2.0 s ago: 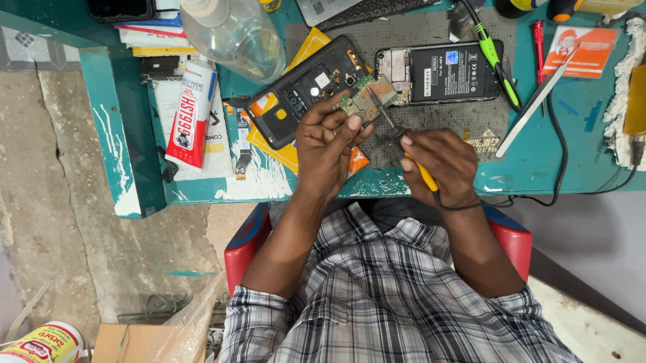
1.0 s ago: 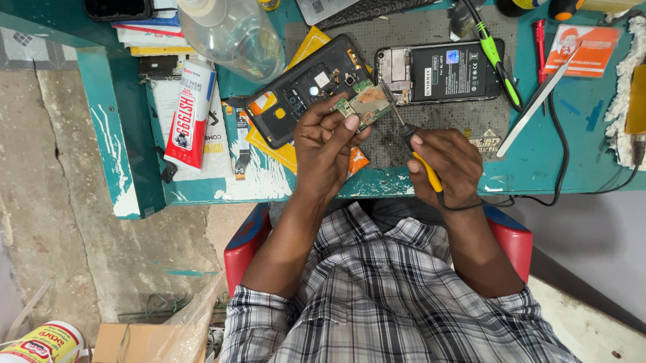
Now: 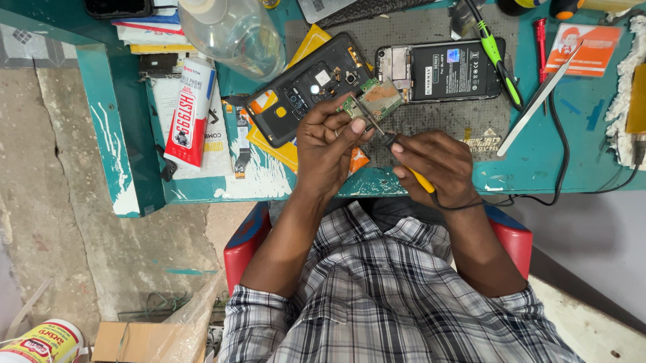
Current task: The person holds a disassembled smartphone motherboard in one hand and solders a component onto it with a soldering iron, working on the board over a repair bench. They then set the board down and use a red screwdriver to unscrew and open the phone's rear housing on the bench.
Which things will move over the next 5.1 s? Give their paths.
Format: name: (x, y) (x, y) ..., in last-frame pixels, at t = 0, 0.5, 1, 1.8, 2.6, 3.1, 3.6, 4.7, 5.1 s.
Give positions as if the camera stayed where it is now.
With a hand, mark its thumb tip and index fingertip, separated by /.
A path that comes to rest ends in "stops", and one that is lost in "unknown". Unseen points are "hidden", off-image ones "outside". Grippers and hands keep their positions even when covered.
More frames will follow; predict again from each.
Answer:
green smartphone motherboard: (373, 101) (373, 101) (371, 100) (362, 95) (355, 111) (364, 116) (363, 114) (412, 120) (399, 129)
yellow-handled soldering iron: (403, 154) (404, 153) (405, 153) (432, 134) (427, 133) (431, 138) (434, 157) (452, 134) (447, 137)
left hand: (358, 124)/(350, 96) (358, 122)/(351, 96) (357, 123)/(350, 97) (352, 115)/(341, 94) (355, 118)/(337, 118) (361, 118)/(341, 83) (355, 112)/(346, 96) (395, 156)/(405, 139) (385, 138)/(373, 91)
right hand: (391, 164)/(394, 148) (395, 158)/(395, 146) (396, 158)/(397, 145) (425, 136)/(432, 114) (420, 138)/(428, 118) (426, 139)/(432, 120) (435, 156)/(437, 144) (414, 141)/(454, 119) (410, 140)/(449, 125)

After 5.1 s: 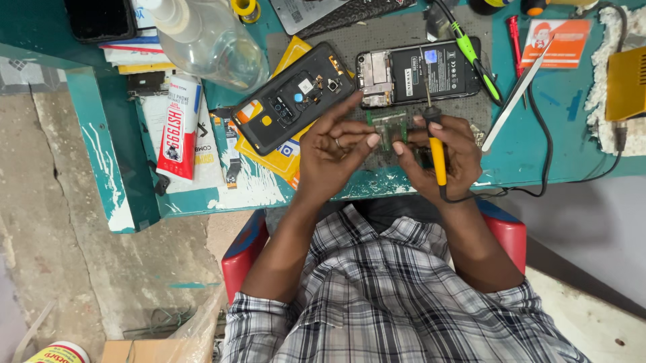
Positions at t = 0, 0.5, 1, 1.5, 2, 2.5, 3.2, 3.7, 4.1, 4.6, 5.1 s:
green smartphone motherboard: (388, 131) (364, 105) (361, 104) (359, 105) stops
yellow-handled soldering iron: (435, 136) (423, 158) (409, 160) (406, 160) (412, 157) (418, 150) (408, 156) (417, 147) (405, 155) (418, 146) (406, 153)
left hand: (375, 141)/(360, 96) (353, 120)/(349, 107) (351, 121)/(345, 112) (348, 123)/(343, 109) (347, 124)/(344, 106) (345, 124)/(343, 107) (347, 124)/(342, 108) (347, 125)/(344, 107) (345, 123)/(342, 109) (345, 123)/(342, 109) (344, 124)/(338, 106)
right hand: (399, 142)/(435, 125) (418, 161)/(416, 144) (401, 159)/(408, 150) (396, 160)/(398, 152) (406, 156)/(410, 146) (419, 144)/(417, 136) (399, 156)/(406, 147) (421, 143)/(417, 134) (397, 159)/(403, 148) (419, 144)/(417, 132) (398, 158)/(405, 143)

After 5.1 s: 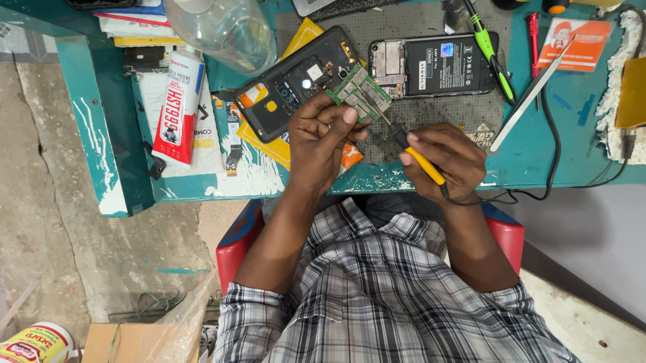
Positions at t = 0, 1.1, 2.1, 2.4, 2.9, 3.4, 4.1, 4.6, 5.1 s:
yellow-handled soldering iron: (410, 148) (427, 145) (431, 140) (420, 147) (418, 146) stops
left hand: (348, 115)/(342, 96) (341, 107)/(338, 92) (357, 107)/(347, 87) (355, 104)/(347, 87) (343, 102)/(346, 85) (342, 107)/(343, 83) stops
right hand: (401, 152)/(410, 137) (426, 147)/(426, 130) (431, 142)/(434, 125) (418, 149)/(425, 137) (415, 148)/(420, 137) stops

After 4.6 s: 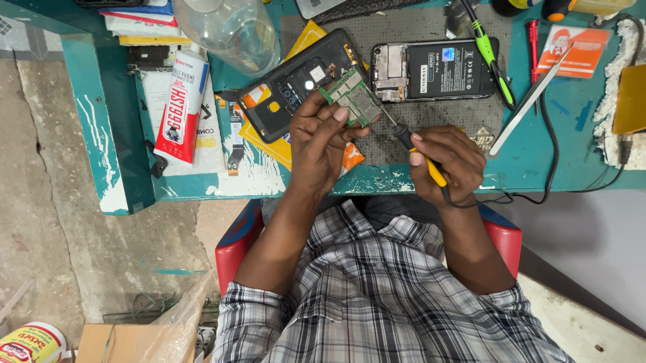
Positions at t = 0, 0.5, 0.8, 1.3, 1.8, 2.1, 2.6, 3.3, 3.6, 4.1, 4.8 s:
green smartphone motherboard: (350, 97) (350, 97) (351, 97) (346, 100) (358, 102) (369, 102) (366, 103) (373, 113) stops
yellow-handled soldering iron: (414, 149) (414, 150) (414, 149) (438, 145) (445, 144) (451, 142) (451, 141) (449, 145) (435, 152) (422, 154) (415, 151)
left hand: (341, 111)/(342, 87) (341, 112)/(343, 87) (342, 111)/(344, 87) (369, 115)/(350, 79) (374, 117)/(360, 75) (376, 123)/(357, 79) (353, 110)/(357, 105) (364, 115)/(366, 108) stops
right hand: (412, 148)/(417, 140) (412, 149)/(416, 141) (411, 148)/(416, 141) (440, 149)/(443, 132) (449, 148)/(451, 129) (455, 149)/(457, 126) (456, 147)/(456, 125) (451, 152)/(453, 129) (436, 155)/(438, 137) (418, 157)/(422, 142) (410, 153)/(413, 145)

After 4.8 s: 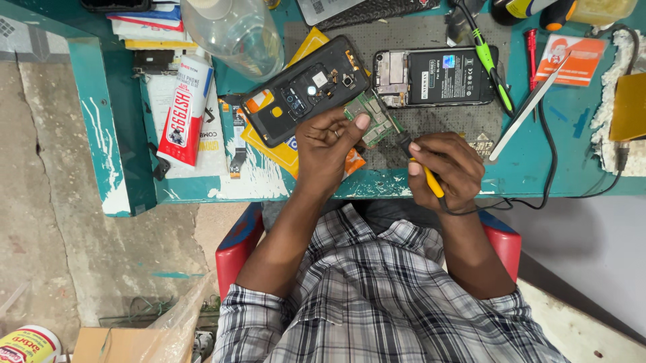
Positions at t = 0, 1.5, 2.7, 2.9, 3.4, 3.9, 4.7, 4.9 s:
green smartphone motherboard: (370, 118) (363, 110) (367, 112) (366, 112) (367, 113) (340, 106) (340, 109) (348, 89)
yellow-handled soldering iron: (415, 156) (407, 148) (410, 149) (410, 149) (411, 151) (437, 155) (429, 150) (429, 149)
left hand: (363, 120)/(366, 113) (355, 112)/(360, 107) (359, 114)/(362, 106) (359, 115)/(362, 107) (359, 115)/(363, 107) (333, 99)/(337, 99) (347, 100)/(343, 96) (347, 104)/(343, 69)
right hand: (410, 157)/(413, 150) (401, 146)/(403, 140) (405, 147)/(406, 140) (405, 148)/(409, 142) (405, 149)/(408, 141) (435, 160)/(441, 142) (427, 153)/(432, 138) (426, 151)/(431, 134)

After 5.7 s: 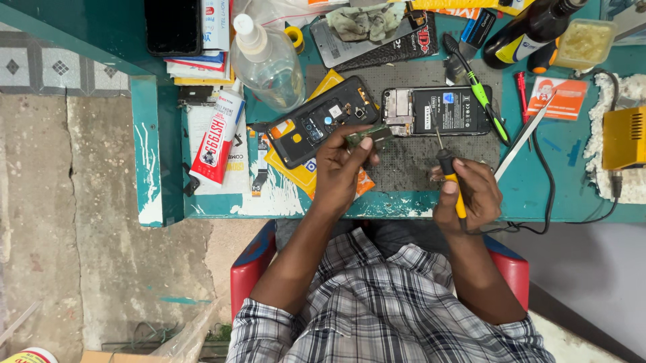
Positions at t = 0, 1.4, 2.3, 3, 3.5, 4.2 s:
green smartphone motherboard: (367, 137) (382, 137) (362, 141) (371, 142) (373, 145) (377, 147)
yellow-handled soldering iron: (450, 175) (447, 175) (446, 176) (439, 178) (423, 180) (419, 180)
left hand: (370, 142)/(372, 128) (375, 152)/(361, 116) (369, 144)/(373, 136) (369, 146)/(371, 130) (374, 148)/(378, 131) (376, 151)/(377, 137)
right hand: (449, 180)/(457, 162) (446, 178)/(453, 161) (443, 180)/(451, 162) (436, 182)/(444, 165) (418, 183)/(426, 169) (414, 184)/(422, 172)

